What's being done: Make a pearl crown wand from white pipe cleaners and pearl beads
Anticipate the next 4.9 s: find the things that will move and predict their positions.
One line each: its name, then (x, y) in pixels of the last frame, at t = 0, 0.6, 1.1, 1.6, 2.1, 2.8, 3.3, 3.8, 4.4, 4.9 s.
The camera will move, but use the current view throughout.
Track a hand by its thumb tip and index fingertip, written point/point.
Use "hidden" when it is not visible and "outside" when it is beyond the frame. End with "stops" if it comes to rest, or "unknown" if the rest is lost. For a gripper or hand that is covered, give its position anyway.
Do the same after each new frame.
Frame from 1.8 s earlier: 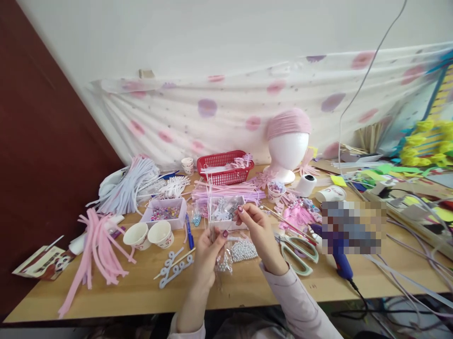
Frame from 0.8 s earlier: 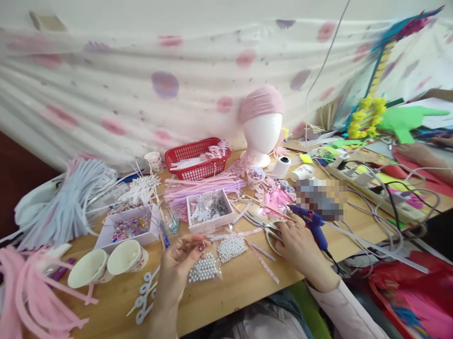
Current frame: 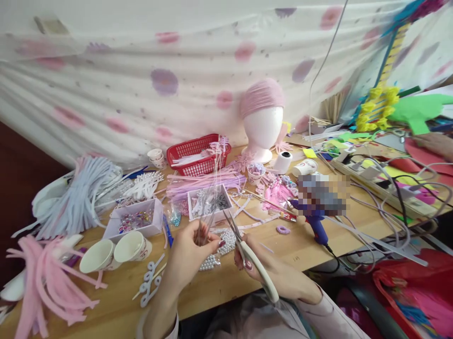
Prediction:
white-handled scissors: (246, 250) (248, 249) (239, 250) (230, 253) (235, 253) (231, 243) (264, 211) (252, 210) (238, 216) (245, 220)
bundle of thin silver wires: (211, 203) (232, 210) (227, 216) (227, 229) (236, 230) (202, 225) (99, 187) (116, 182) (118, 188) (118, 188)
left hand: (218, 240)/(208, 239) (220, 242)/(212, 238) (210, 244)/(208, 242) (209, 247)/(205, 255) (212, 245)/(212, 257) (181, 235)/(182, 238) (80, 193)/(85, 204) (108, 192)/(104, 193) (158, 238)/(165, 224) unknown
right hand: (238, 264)/(241, 263) (249, 260)/(245, 259) (229, 256)/(238, 255) (217, 266)/(230, 261) (226, 269)/(232, 257) (222, 257)/(234, 251) (252, 219)/(259, 220) (246, 213)/(251, 222) (243, 217)/(241, 223) (269, 211)/(269, 223)

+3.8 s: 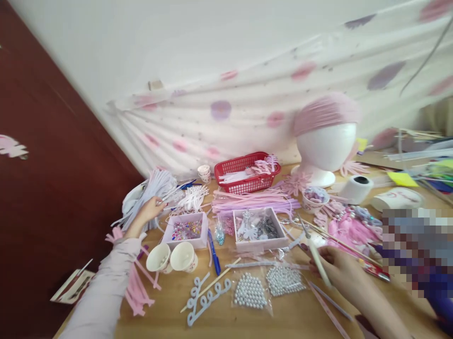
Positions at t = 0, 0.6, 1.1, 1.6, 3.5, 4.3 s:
white-handled scissors: (312, 248) (291, 251) (301, 259) (301, 259) (301, 259) hidden
single thin silver wire: hidden hidden (336, 247) (329, 242) hidden hidden
white pipe cleaner: hidden hidden hidden hidden (149, 174) (271, 249)
left hand: (168, 201)/(165, 201) (209, 257)/(215, 243) unknown
right hand: (304, 251)/(311, 263) (299, 254)/(297, 261) (339, 255)/(341, 274) (339, 246)/(339, 252) (298, 259)/(294, 258) (260, 273)/(266, 285)

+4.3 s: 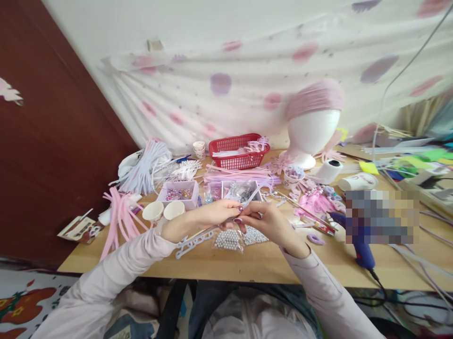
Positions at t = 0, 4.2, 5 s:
white pipe cleaner: (248, 201) (68, 163) (272, 241)
left hand: (247, 212)/(246, 219) (47, 197)/(49, 207) (273, 244)/(278, 258)
right hand: (237, 216)/(241, 226) (124, 144)/(130, 144) (272, 230)/(280, 251)

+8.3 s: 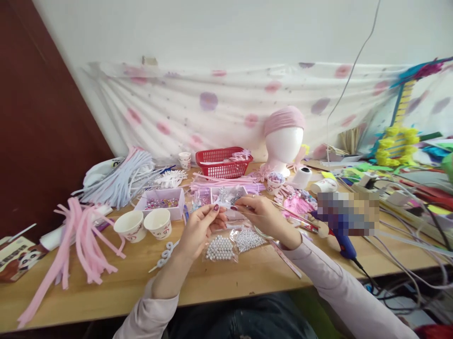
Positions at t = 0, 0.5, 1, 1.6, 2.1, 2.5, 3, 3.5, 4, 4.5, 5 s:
single thin silver wire: (228, 207) (228, 210) (226, 212) (258, 228) (236, 230) (233, 228) (226, 230) (228, 232) (227, 238) stops
white pipe cleaner: (244, 220) (243, 234) (245, 230) (265, 241) (271, 271) (247, 291) (257, 293) (267, 300) (274, 286) (270, 305) (255, 293)
left hand: (223, 207)/(224, 212) (219, 203)/(216, 216) (219, 207)/(219, 218) (229, 226)/(230, 227) (220, 219)/(219, 219) (228, 234)/(228, 229) (213, 237)/(223, 237) (225, 246)/(224, 245) (218, 240)/(220, 244) (215, 257)/(228, 250) (217, 245)/(215, 240)
right hand: (235, 206)/(235, 213) (228, 222)/(236, 231) (235, 215)/(236, 225) (235, 201)/(241, 212) (228, 229)/(228, 232) (234, 220)/(239, 240) (228, 221)/(230, 244) (228, 233)/(235, 244) (221, 237)/(232, 253) (225, 229)/(232, 249) (227, 235)/(229, 256)

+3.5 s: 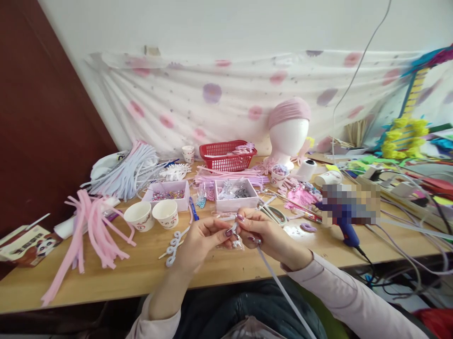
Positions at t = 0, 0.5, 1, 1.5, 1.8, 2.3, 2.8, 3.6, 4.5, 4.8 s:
white pipe cleaner: (277, 280) (283, 267) (279, 284) (264, 274) (268, 282) (296, 279) (288, 283) (263, 278) (251, 286) (254, 287)
left hand: (234, 232)/(232, 231) (227, 227)/(228, 231) (225, 242)/(237, 235) (227, 230)/(223, 227) (230, 235)/(229, 237) (218, 248)/(234, 240) (231, 239)/(228, 237) (221, 230)/(227, 242) (226, 234)/(230, 244) (226, 238)/(231, 244)
right hand: (237, 219)/(243, 230) (230, 223)/(241, 239) (234, 216)/(240, 235) (236, 222)/(238, 241) (235, 219)/(238, 245) (233, 228)/(246, 249) (234, 224)/(240, 250) (235, 227)/(240, 249) (232, 223)/(237, 244) (238, 220)/(240, 240)

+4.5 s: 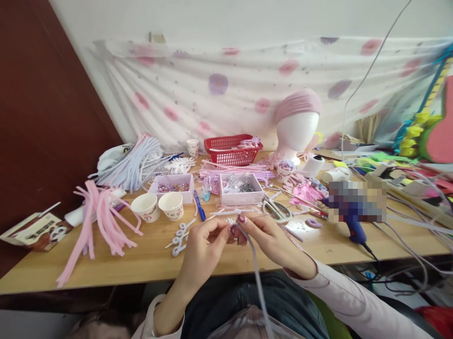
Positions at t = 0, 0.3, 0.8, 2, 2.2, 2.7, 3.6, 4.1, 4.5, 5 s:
single thin silver wire: (240, 218) (244, 214) (248, 220) (253, 234) (253, 234) (258, 234) (278, 242) (281, 253) (289, 258) (292, 261)
white pipe cleaner: (258, 277) (261, 278) (253, 271) (248, 277) (250, 276) (243, 272) (257, 278) (257, 276) (263, 275) (263, 278)
left hand: (233, 226)/(236, 237) (232, 230)/(237, 237) (229, 234)/(234, 237) (232, 236)/(231, 236) (237, 239)/(233, 238) (238, 235)/(235, 233) (238, 237)/(234, 239) (232, 233)/(234, 244) (234, 232)/(236, 247) (234, 237)/(240, 250)
right hand: (240, 215)/(243, 237) (246, 213)/(247, 233) (247, 212)/(252, 235) (257, 224)/(256, 247) (256, 224)/(255, 248) (260, 222)/(257, 253) (260, 230)/(256, 256) (252, 242)/(253, 264) (252, 243)/(250, 258) (254, 244)/(254, 262)

